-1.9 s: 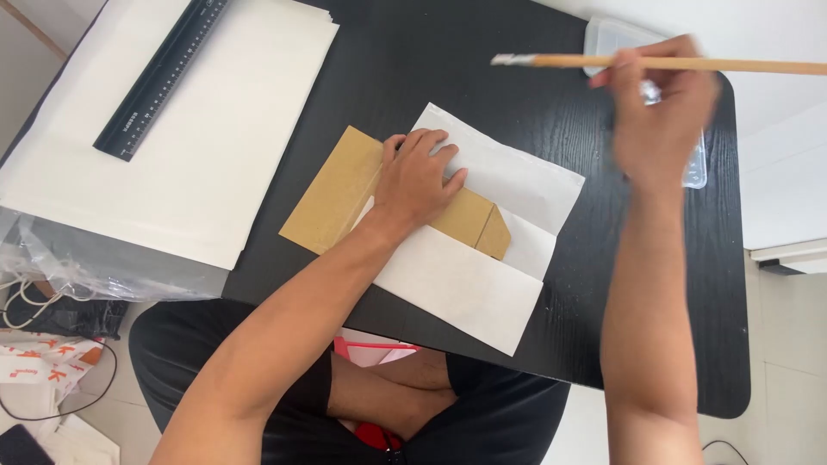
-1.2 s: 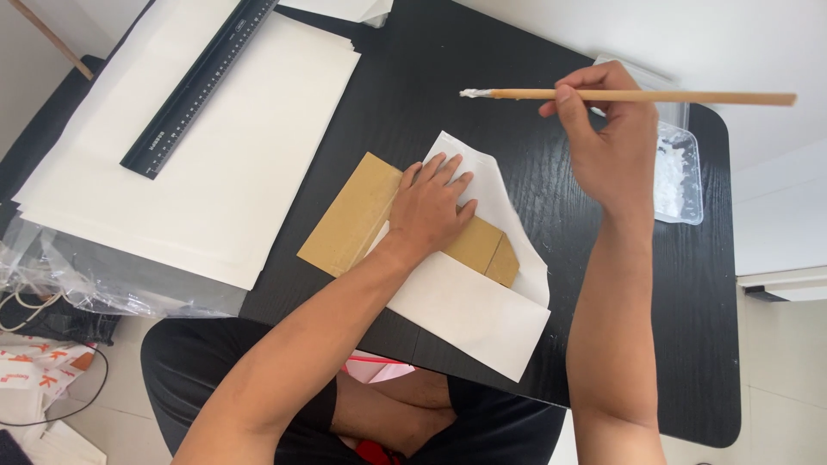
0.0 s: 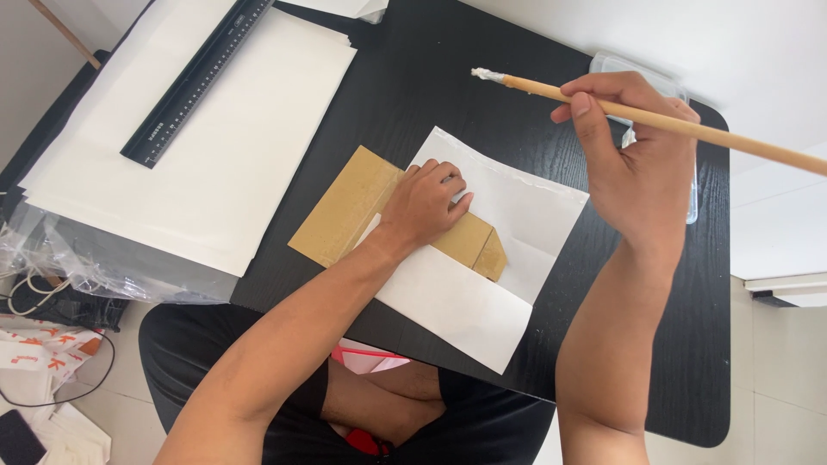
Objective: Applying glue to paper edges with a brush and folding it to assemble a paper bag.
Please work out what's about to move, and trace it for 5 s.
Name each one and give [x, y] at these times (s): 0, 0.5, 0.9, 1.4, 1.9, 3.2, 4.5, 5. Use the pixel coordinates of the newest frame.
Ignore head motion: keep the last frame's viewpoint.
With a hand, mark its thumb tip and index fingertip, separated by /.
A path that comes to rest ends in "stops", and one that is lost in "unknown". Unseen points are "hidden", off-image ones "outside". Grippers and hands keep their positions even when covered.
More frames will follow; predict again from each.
wooden glue brush: [659, 120] [584, 102] [560, 105] [558, 103] [556, 106] [552, 109] [569, 106] [557, 109]
left hand: [469, 193]/[459, 192] [465, 191]/[459, 190] [461, 192]/[460, 184] [463, 192]/[456, 172] [460, 191]/[449, 170] [459, 189]/[446, 164] stops
right hand: [576, 87]/[565, 96] [535, 98]/[527, 108] [515, 105]/[513, 113] [515, 100]/[518, 111] [516, 108]/[515, 113] [508, 112]/[510, 119] [527, 111]/[525, 115] [516, 115]/[513, 114]

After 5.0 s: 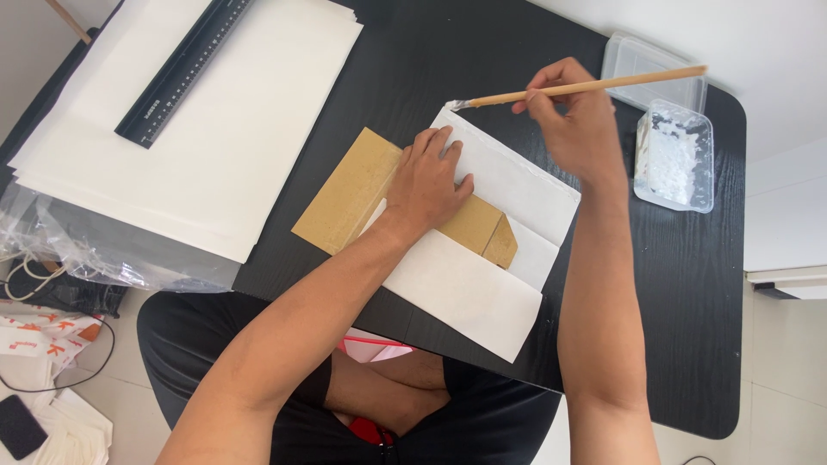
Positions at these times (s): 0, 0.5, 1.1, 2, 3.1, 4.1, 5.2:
wooden glue brush: [579, 88] [567, 92] [596, 85] [592, 77] [598, 76] [606, 81] [616, 94]
right hand: [534, 94]/[531, 93] [525, 98]/[523, 105] [554, 95]/[551, 101] [537, 84]/[542, 97] [550, 100]/[547, 108] [572, 107]/[568, 113] [597, 113]/[594, 123]

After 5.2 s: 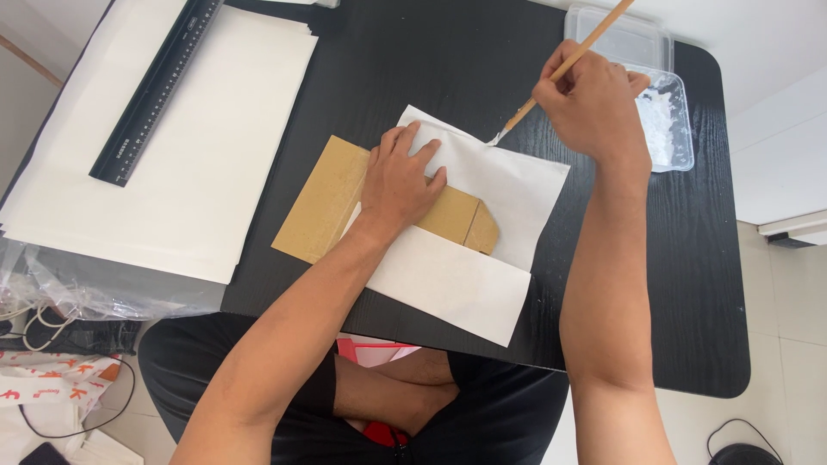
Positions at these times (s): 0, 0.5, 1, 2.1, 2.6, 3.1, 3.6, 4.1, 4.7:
wooden glue brush: [566, 65] [699, 46] [760, 40] [576, 61] [595, 115] [622, 127] [525, 102] [540, 82] [587, 104]
right hand: [552, 86]/[550, 97] [631, 17]/[620, 22] [746, 31]/[733, 13] [528, 59]/[517, 50] [522, 92]/[506, 92] [532, 154]/[531, 187] [486, 108]/[473, 112] [492, 88]/[479, 87] [533, 100]/[529, 106]

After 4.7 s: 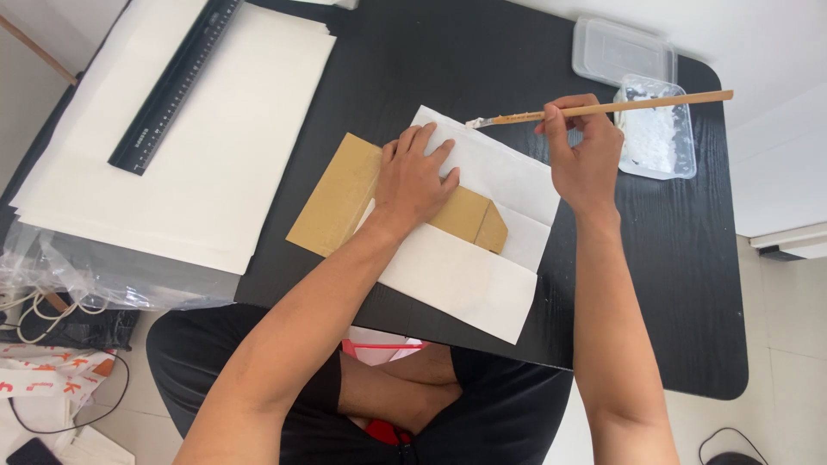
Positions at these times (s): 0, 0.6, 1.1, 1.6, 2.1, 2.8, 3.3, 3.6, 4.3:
wooden glue brush: [601, 108] [629, 106] [648, 101] [673, 99] [682, 98] [686, 103] [692, 108] [703, 114] [672, 112]
right hand: [549, 104]/[545, 110] [575, 112]/[569, 119] [597, 114]/[588, 120] [615, 115]/[606, 125] [625, 114]/[617, 124] [631, 123]/[617, 134] [635, 122]/[622, 135] [659, 128]/[644, 140] [619, 127]/[609, 136]

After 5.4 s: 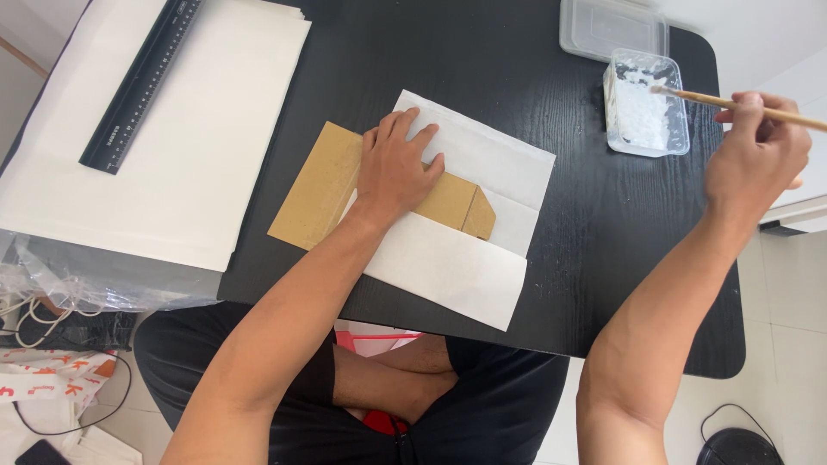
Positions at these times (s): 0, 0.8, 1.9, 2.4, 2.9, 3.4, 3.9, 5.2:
wooden glue brush: [749, 110] [650, 169] stops
folded white paper sheet: [447, 209] [446, 210] [428, 241] [433, 238] [426, 232] [423, 227] [430, 212] [431, 209]
left hand: [439, 154]/[435, 129] [444, 155]/[428, 160] [434, 175]/[416, 178] [407, 202]/[399, 195] [338, 320]/[333, 291] [444, 383]/[454, 354] [396, 300]/[396, 268] [400, 272]/[400, 251]
right hand: [755, 99]/[731, 102] [640, 184]/[648, 150] [420, 269]/[413, 253] [426, 274]/[416, 252] [426, 262]/[418, 249] [424, 263]/[415, 249] [437, 242]/[421, 229] [509, 158]/[543, 88]

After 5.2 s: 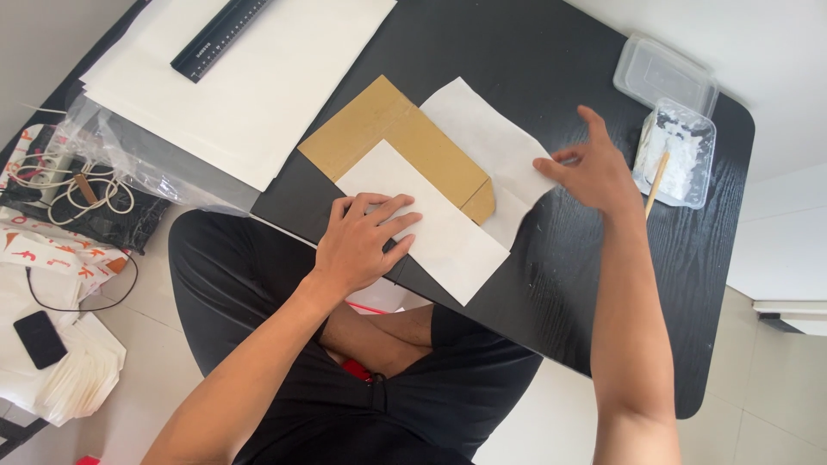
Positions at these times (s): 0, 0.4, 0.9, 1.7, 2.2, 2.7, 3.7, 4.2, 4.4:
left hand: [413, 236]/[417, 219] [410, 237]/[415, 219] [407, 236]/[412, 220] [426, 248]/[431, 215] [440, 238]/[453, 207] [443, 236]/[455, 206] [445, 240]/[456, 206] [440, 237]/[412, 156] [434, 222]/[405, 149]
right hand: [536, 164]/[584, 111] [517, 150]/[538, 98] [521, 107]/[516, 116] [510, 116]/[509, 122] [481, 176]/[486, 174] [469, 188]/[476, 188] [466, 199]/[471, 198] [470, 205]/[470, 198] [470, 207]/[470, 198]

